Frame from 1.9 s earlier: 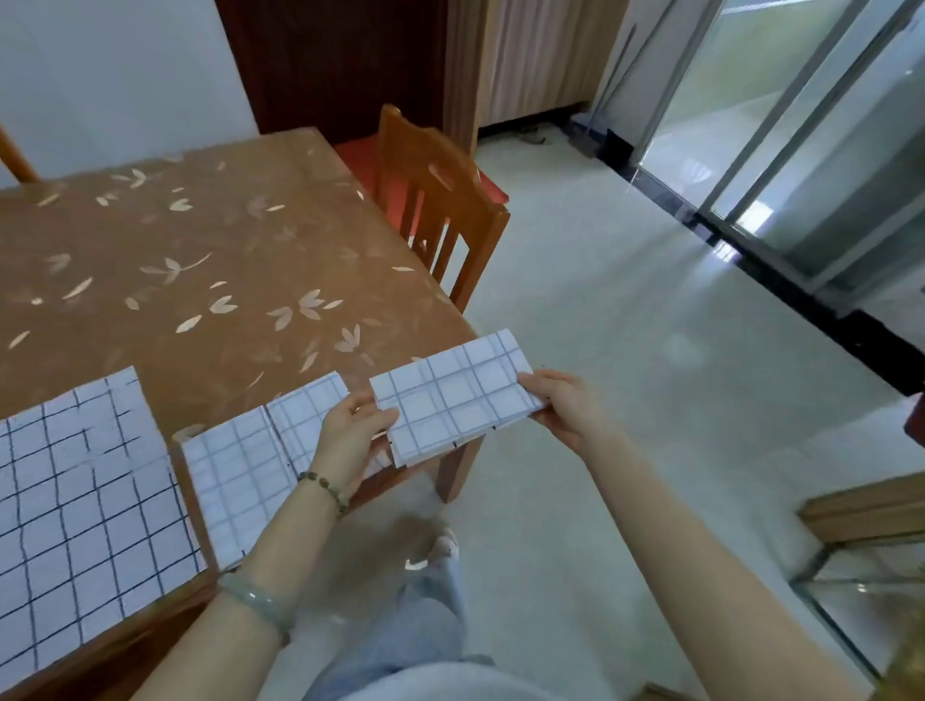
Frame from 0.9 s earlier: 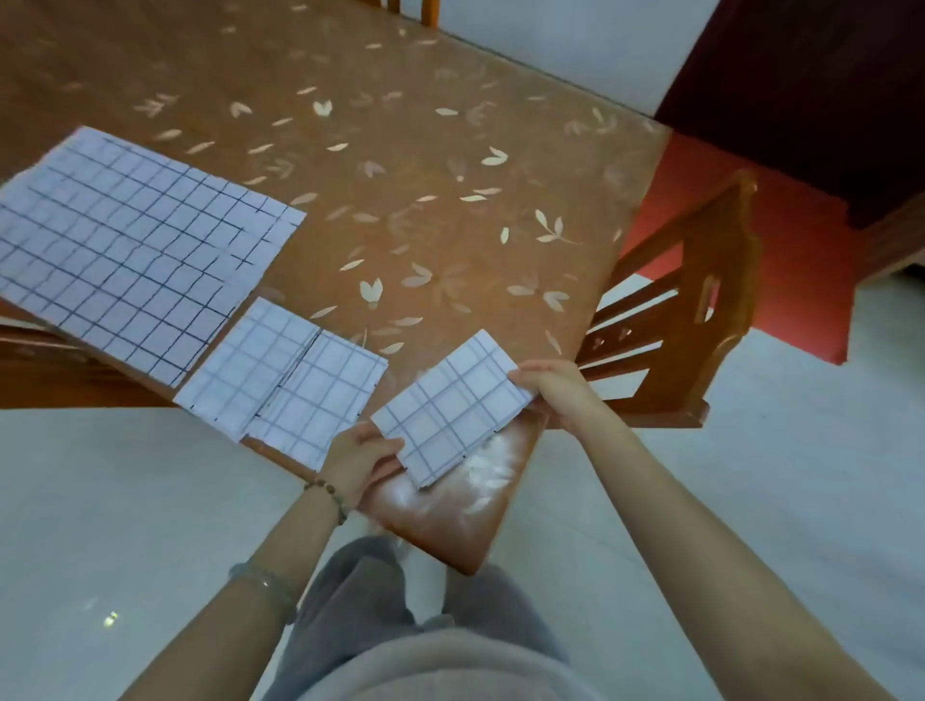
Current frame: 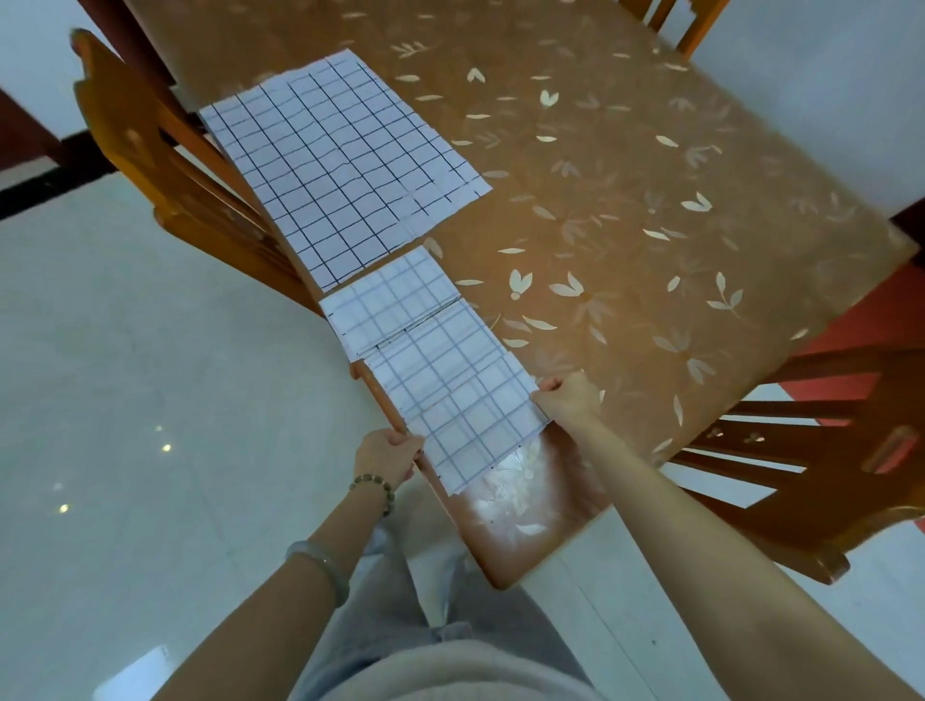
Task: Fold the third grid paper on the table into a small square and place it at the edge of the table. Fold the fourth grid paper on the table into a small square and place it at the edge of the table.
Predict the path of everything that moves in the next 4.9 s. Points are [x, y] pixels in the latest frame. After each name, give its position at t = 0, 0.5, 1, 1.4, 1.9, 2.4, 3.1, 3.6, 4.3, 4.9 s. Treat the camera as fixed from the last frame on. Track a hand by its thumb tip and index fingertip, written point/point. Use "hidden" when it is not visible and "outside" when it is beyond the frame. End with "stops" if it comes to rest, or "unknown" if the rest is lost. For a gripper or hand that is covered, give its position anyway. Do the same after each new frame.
folded white grid paper: [477, 422] [458, 370] stops
white paper with black grid: [344, 162] [344, 162] [344, 162] [344, 162] [344, 162] [344, 162] [344, 162] [344, 162] [327, 149] [317, 135]
left hand: [421, 439]/[417, 454] [371, 372]/[364, 367] [84, 153]/[43, 44] [32, 85]/outside outside outside [229, 18]/outside [271, 91]/[268, 71] [267, 71]/[276, 66] [300, 35]/[307, 25]
right hand: [541, 400]/[539, 403] [480, 330]/[495, 301] [170, 134]/[212, 25] [106, 71]/outside outside outside [243, 50]/[300, 28] [316, 176]/[373, 148] [298, 172]/[355, 144] [401, 138]/[412, 140]

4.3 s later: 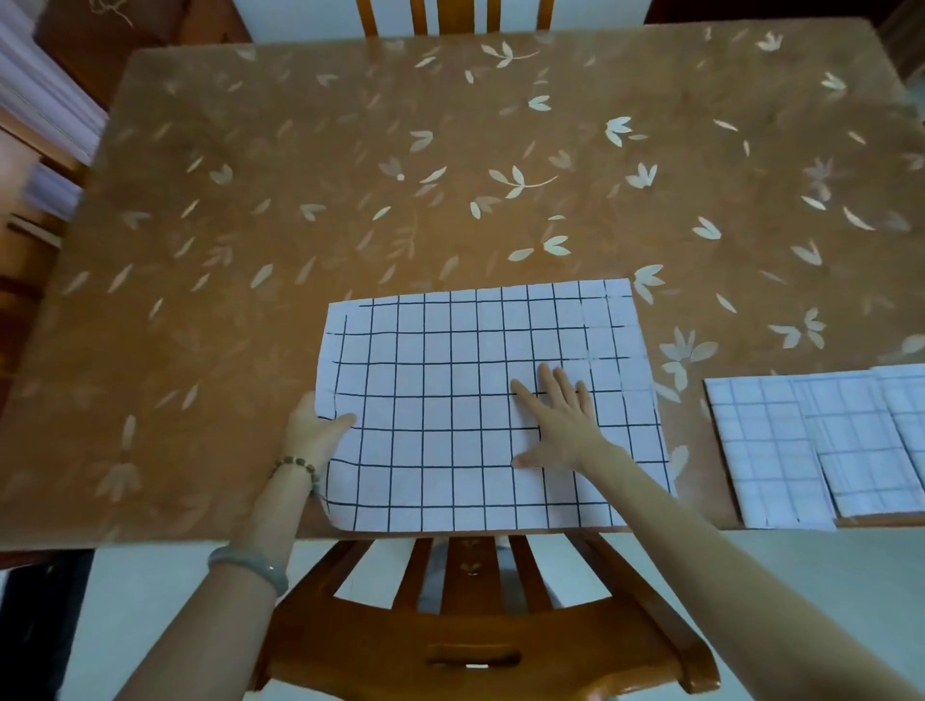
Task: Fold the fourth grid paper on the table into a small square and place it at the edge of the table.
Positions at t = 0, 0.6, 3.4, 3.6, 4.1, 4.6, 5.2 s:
white paper with black grid: [488, 408] [452, 407] [459, 418] stops
left hand: [353, 416]/[340, 400] [311, 347]/[290, 330] [309, 422]/[321, 421] [399, 392]/[402, 363] [457, 408]/[444, 373] [453, 397]/[433, 356] [431, 387]/[411, 348]
right hand: [513, 457]/[516, 374] [575, 323]/[571, 313] [621, 398]/[599, 392] [518, 401]/[508, 383] [464, 396]/[468, 374] [554, 379]/[562, 349] [460, 385]/[462, 358]

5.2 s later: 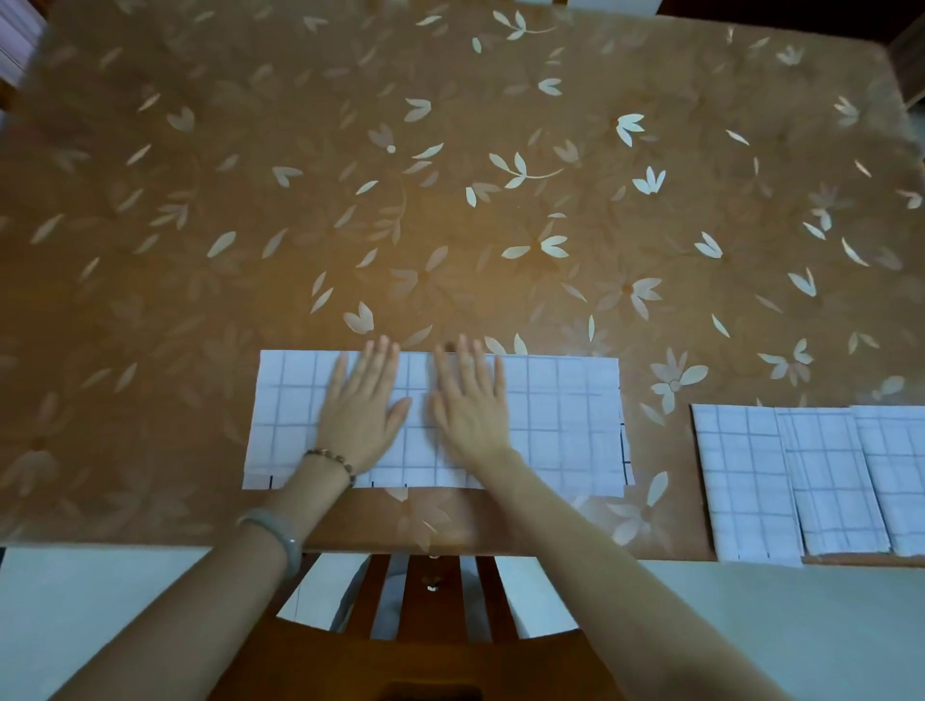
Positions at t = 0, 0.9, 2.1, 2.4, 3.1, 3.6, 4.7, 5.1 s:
white paper with black grid: [437, 421] [437, 421] [374, 417] [388, 421] [465, 427] stops
left hand: [407, 390]/[387, 344] [308, 391]/[246, 369] [225, 365]/[220, 348] [281, 360]/[291, 347] [558, 432]/[532, 400] [423, 426]/[408, 368] [433, 405]/[408, 355] [407, 385]/[380, 341]
right hand: [438, 390]/[443, 359] [556, 404]/[560, 362] [374, 442]/[386, 359] [369, 430]/[386, 357] [528, 397]/[530, 405] [555, 391]/[549, 369] [498, 410]/[510, 377] [490, 404]/[496, 364]

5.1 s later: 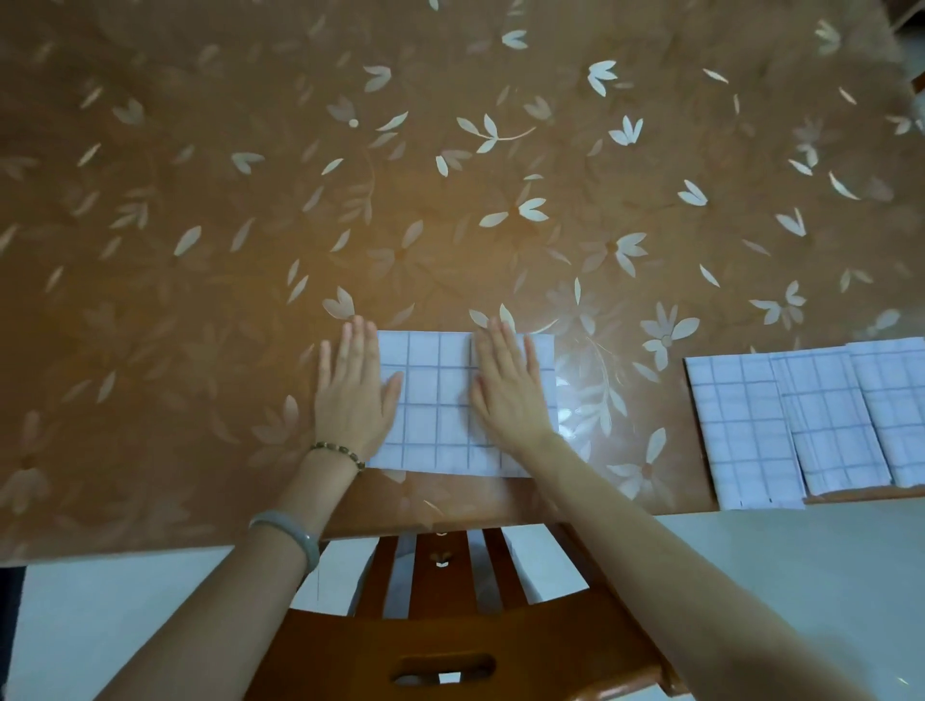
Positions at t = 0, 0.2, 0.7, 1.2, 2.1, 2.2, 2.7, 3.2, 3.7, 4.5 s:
white paper with black grid: [460, 402] [460, 402] [460, 402] [463, 403] [477, 404] [491, 405] [520, 400] [520, 409] stops
left hand: [394, 366]/[362, 324] [423, 386]/[400, 346] [419, 386]/[394, 342] [394, 383]/[357, 373] [437, 397]/[433, 347] [454, 394]/[450, 339] [547, 398]/[545, 355] [487, 389]/[496, 358] [492, 405]/[494, 350] [485, 474]/[483, 421]
right hand: [481, 378]/[483, 337] [432, 392]/[440, 360] [525, 382]/[541, 347] [472, 410]/[470, 355] [463, 431]/[463, 339] [468, 427]/[465, 337] [548, 333]/[547, 352] [551, 367]/[557, 361] [538, 366]/[522, 353] [532, 381]/[545, 344]

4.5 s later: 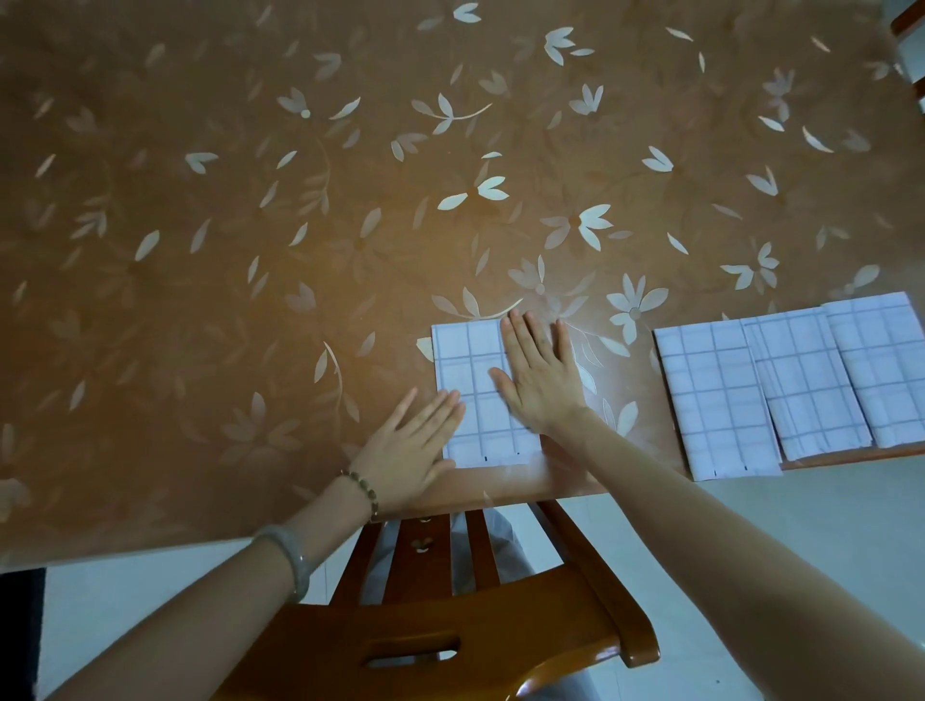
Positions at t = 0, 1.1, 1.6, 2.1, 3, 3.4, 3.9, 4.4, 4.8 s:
white paper with black grid: [484, 392] [484, 392] [486, 392] [489, 395] [515, 425] [778, 512] outside outside outside
left hand: [455, 459]/[453, 406] [467, 488]/[449, 421] [461, 384]/[414, 360] [474, 389]/[482, 379] [471, 395]/[489, 379] [693, 449]/[725, 444] outside outside outside
right hand: [498, 363]/[513, 325] [496, 368]/[510, 327] [527, 394]/[529, 374] [523, 388]/[514, 377] [572, 428]/[557, 423] [814, 514]/[830, 558] outside outside outside

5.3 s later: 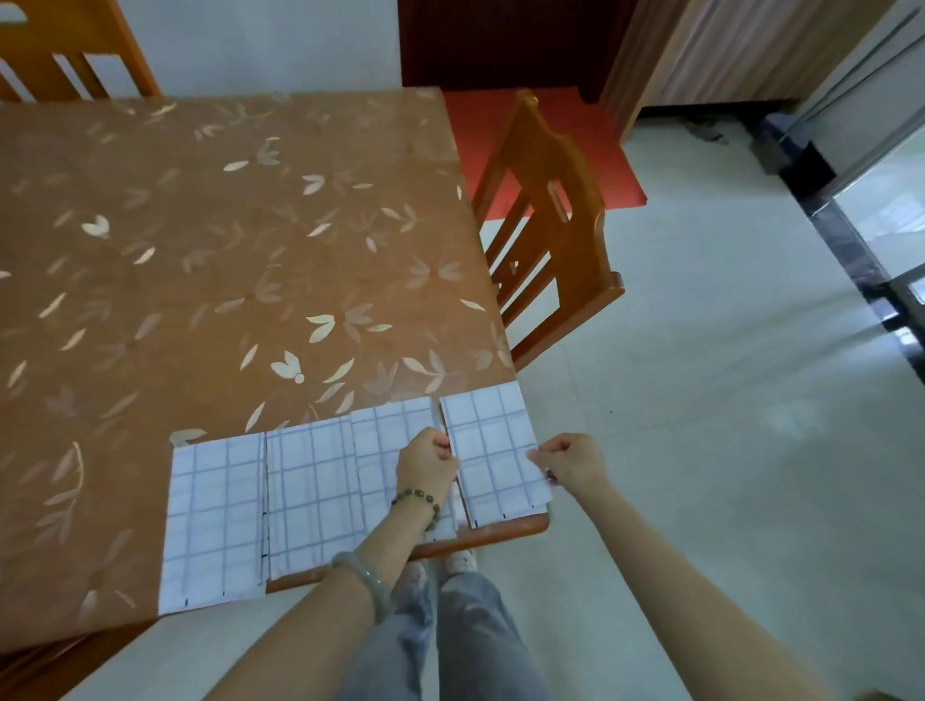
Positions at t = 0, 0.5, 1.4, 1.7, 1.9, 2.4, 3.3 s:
folded white grid paper: [215, 520] [215, 520] [215, 520] [215, 520] [215, 520] [215, 521] [231, 510]
left hand: [450, 462]/[453, 452] [394, 463]/[382, 440] [357, 501]/[329, 462] [314, 521]/[291, 497] [327, 516]/[305, 491] [254, 525]/[223, 493] [329, 515]/[306, 481]
right hand: [528, 458]/[540, 465] [499, 462]/[505, 425] [400, 514]/[400, 453] [336, 544]/[330, 486] [345, 542]/[344, 483] [433, 489]/[449, 434] [427, 502]/[432, 446]

